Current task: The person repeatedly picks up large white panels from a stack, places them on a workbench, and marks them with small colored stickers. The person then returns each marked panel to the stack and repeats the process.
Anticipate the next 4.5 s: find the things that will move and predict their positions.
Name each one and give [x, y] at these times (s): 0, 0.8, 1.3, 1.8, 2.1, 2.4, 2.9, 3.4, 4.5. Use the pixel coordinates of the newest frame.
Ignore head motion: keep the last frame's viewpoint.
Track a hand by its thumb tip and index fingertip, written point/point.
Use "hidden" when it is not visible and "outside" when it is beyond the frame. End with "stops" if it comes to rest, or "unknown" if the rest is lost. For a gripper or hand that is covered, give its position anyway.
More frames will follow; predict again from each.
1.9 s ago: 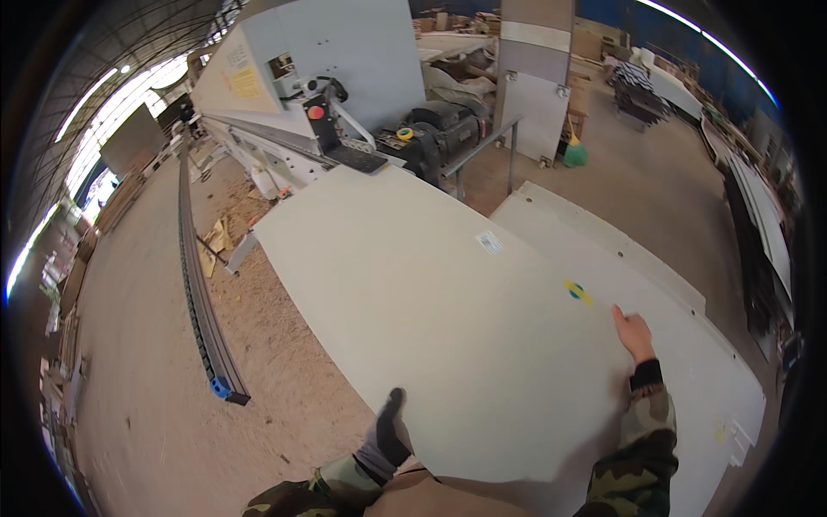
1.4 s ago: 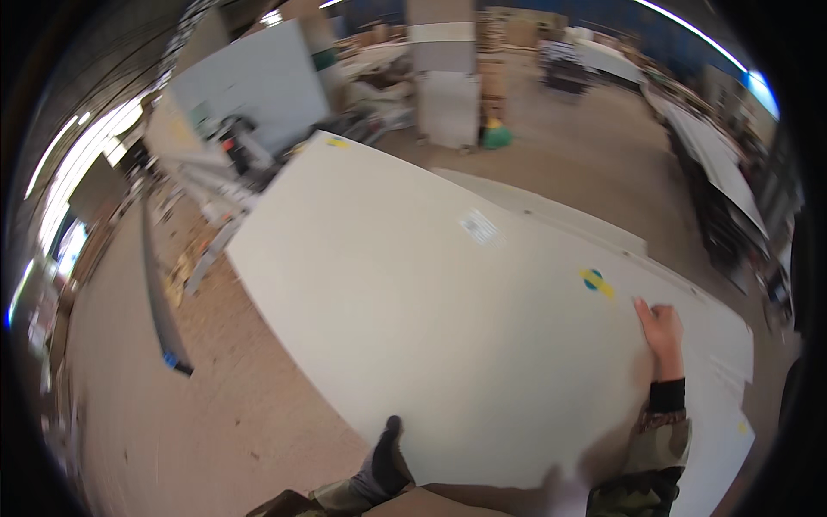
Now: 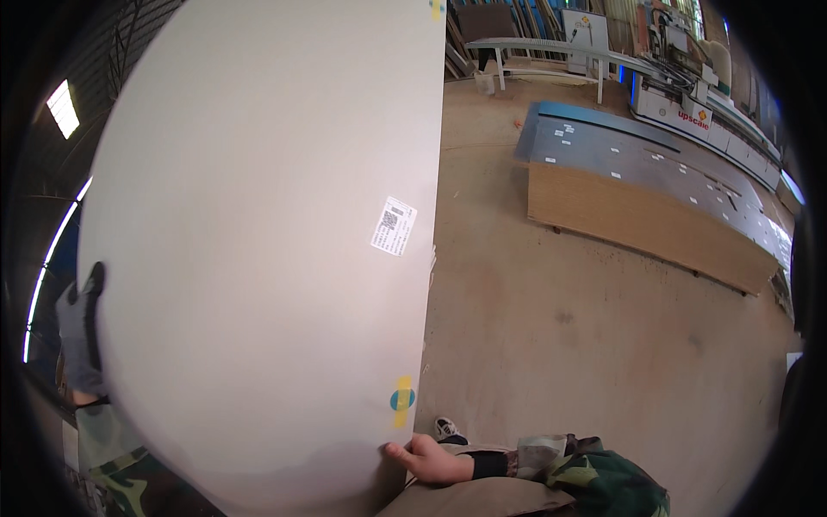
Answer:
large white panel with label: [265, 297] [371, 190] [377, 201] [386, 212] [384, 220] [376, 233] [386, 219] [394, 197] [348, 308]
left hand: [100, 271]/[104, 277] [325, 166]/[317, 177] [357, 151]/[353, 164] [388, 157]/[386, 168] [386, 168]/[382, 179] [376, 178]/[372, 188] [364, 201]/[360, 211] [367, 172]/[364, 186] [272, 244]/[261, 293]
right hand: [385, 446]/[381, 446] [449, 181]/[441, 190] [429, 154]/[436, 166] [438, 167]/[442, 177] [445, 174]/[450, 184] [441, 179]/[449, 184] [434, 179]/[436, 190] [444, 155]/[450, 163] [348, 224]/[343, 246]

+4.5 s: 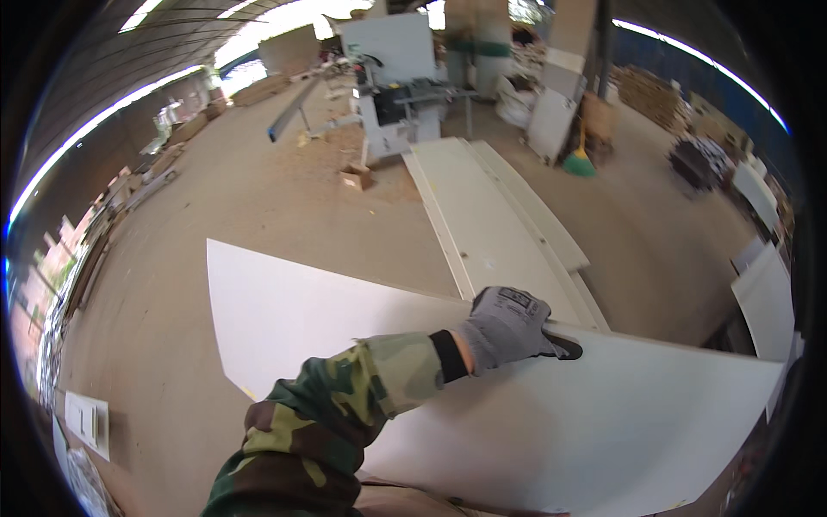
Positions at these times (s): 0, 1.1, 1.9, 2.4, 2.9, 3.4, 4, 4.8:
large white panel with label: [498, 407] [336, 100] [411, 139] [448, 163] [462, 177] [466, 195] [496, 240] [485, 230]
left hand: [565, 359]/[528, 327] [269, 181]/[282, 193] [366, 145]/[377, 155] [403, 141]/[410, 150] [430, 160]/[435, 169] [441, 189]/[439, 195] [468, 219]/[475, 205] [469, 204]/[466, 195]
right hand: [605, 475]/[595, 458] outside [435, 91]/[442, 101] [493, 147]/[498, 151] [499, 160]/[505, 164] [500, 174]/[507, 179] [489, 261]/[496, 264] [517, 281]/[518, 284]

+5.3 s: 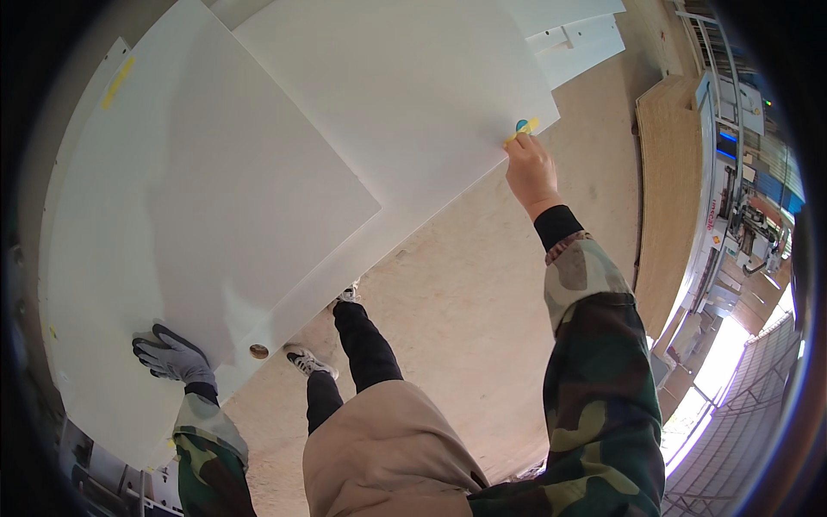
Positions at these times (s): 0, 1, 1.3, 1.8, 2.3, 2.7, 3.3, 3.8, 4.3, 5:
blue round plastic cap: [522, 127] [560, 257] [432, 413] outside outside outside outside [189, 513] hidden hidden
white round plastic cap: [217, 361] [217, 361] [217, 361] [217, 361] [216, 367] [215, 372] [214, 382] [218, 436] [225, 477] [242, 469]
yellow tape strips: [519, 133] [551, 224] [452, 357] [234, 392] [226, 394] [221, 396] [213, 398] [208, 451] [207, 489] [124, 395]
right hand: [513, 153]/[511, 153] [563, 230]/[560, 232] [457, 354]/[455, 358] [232, 406]/[227, 397] [204, 375]/[212, 369] [207, 371]/[210, 365] [203, 403]/[203, 406] [196, 379]/[200, 381] [189, 484]/[193, 487] [137, 405]/[137, 404]

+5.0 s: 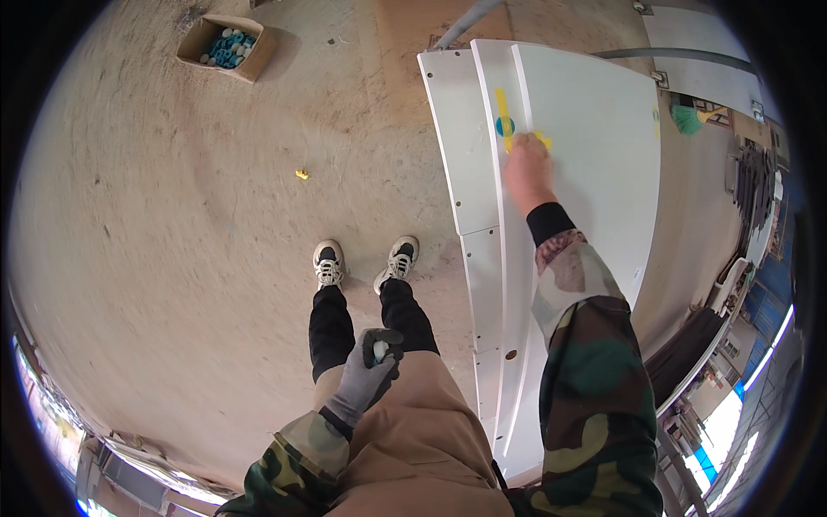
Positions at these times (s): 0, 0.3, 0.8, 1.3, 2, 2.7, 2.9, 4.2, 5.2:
large white panel with yellow tape: hidden hidden hidden hidden hidden hidden hidden [167, 201] [262, 513]
white round plastic cap: [380, 349] [386, 358] [397, 360] [455, 377] hidden hidden hidden hidden hidden
blue round plastic cap: [504, 125] [504, 125] [501, 128] [368, 82] [117, 89] hidden hidden hidden hidden
yellow tape strips: [543, 141] [539, 147] [538, 114] [503, 366] [322, 470] hidden hidden hidden outside
left hand: [394, 362]/[393, 340] [402, 366]/[399, 346] [410, 366]/[410, 349] [480, 375]/[475, 336] [84, 131]/[114, 109] unknown
right hand: [517, 152]/[517, 151] [512, 163]/[513, 160] [510, 133]/[522, 132] [490, 371]/[490, 367] [349, 473]/[338, 470] outside outside outside outside

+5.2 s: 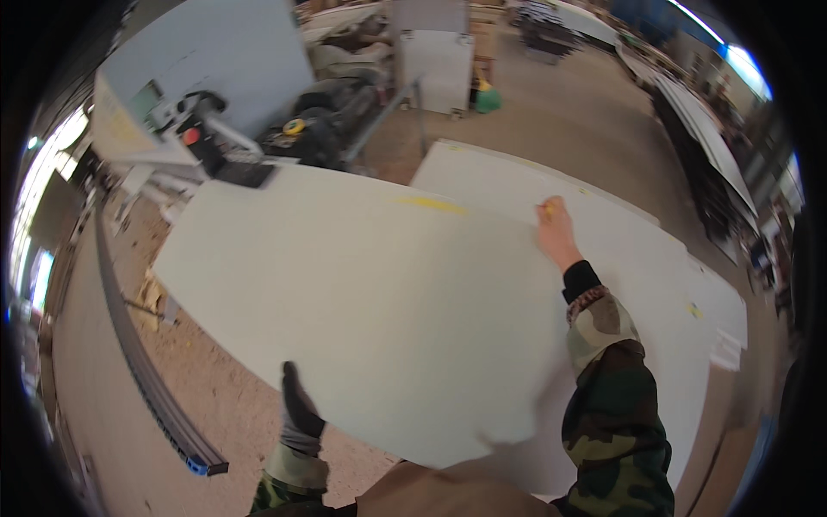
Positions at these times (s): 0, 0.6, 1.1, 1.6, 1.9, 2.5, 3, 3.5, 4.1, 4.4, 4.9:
large white panel with yellow tape: [433, 323] [421, 313] [526, 338] [602, 202] [601, 126] [633, 234] [576, 265] [534, 252] [527, 272] [520, 274] [526, 243]
yellow tape strips: [548, 209] hidden hidden [775, 287] hidden hidden hidden hidden hidden hidden hidden
left hand: [288, 370]/[312, 350] [359, 418]/[394, 402] [535, 454]/[552, 436] [710, 310]/[685, 270] [714, 115]/[667, 95] [704, 166]/[700, 161] [621, 176]/[618, 173] [568, 153]/[556, 151] [519, 261]/[506, 260] [506, 253]/[504, 265] [497, 235]/[491, 253]
right hand: [543, 213]/[546, 218] [578, 239]/[583, 250] [693, 274]/[689, 277] [783, 282]/[772, 285] [722, 292]/[715, 289] [626, 322]/[619, 314] [557, 336]/[548, 327] [523, 331]/[517, 327] [634, 316]/[631, 319] [629, 321]/[624, 324] [611, 299]/[607, 302]

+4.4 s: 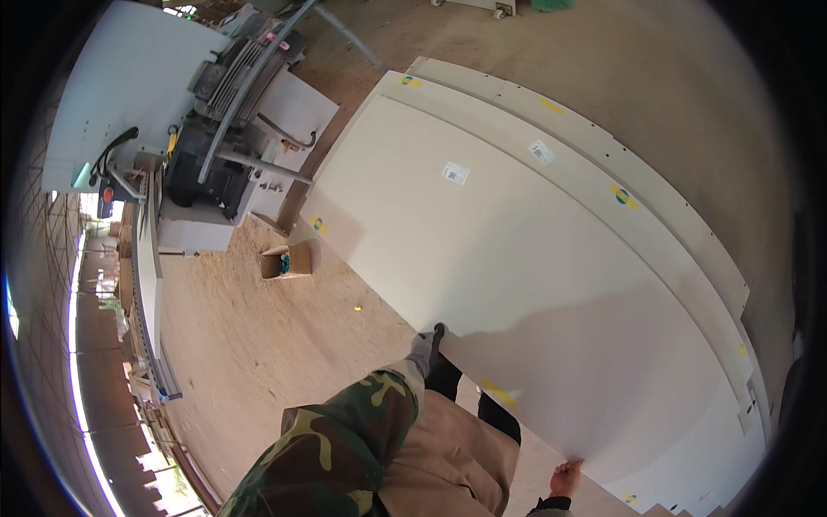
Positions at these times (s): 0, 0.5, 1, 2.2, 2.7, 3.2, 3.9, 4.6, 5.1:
large white panel with yellow tape: [530, 291] [556, 243] stops
small white panel: [150, 265] [150, 265] [239, 278] outside outside hidden hidden [741, 461] [741, 453]
left hand: [440, 328]/[441, 336] [409, 321]/[414, 326] [166, 376]/[178, 364] outside unknown
right hand: [586, 461]/[576, 461] [562, 444]/[558, 442] [251, 428]/[258, 427] unknown

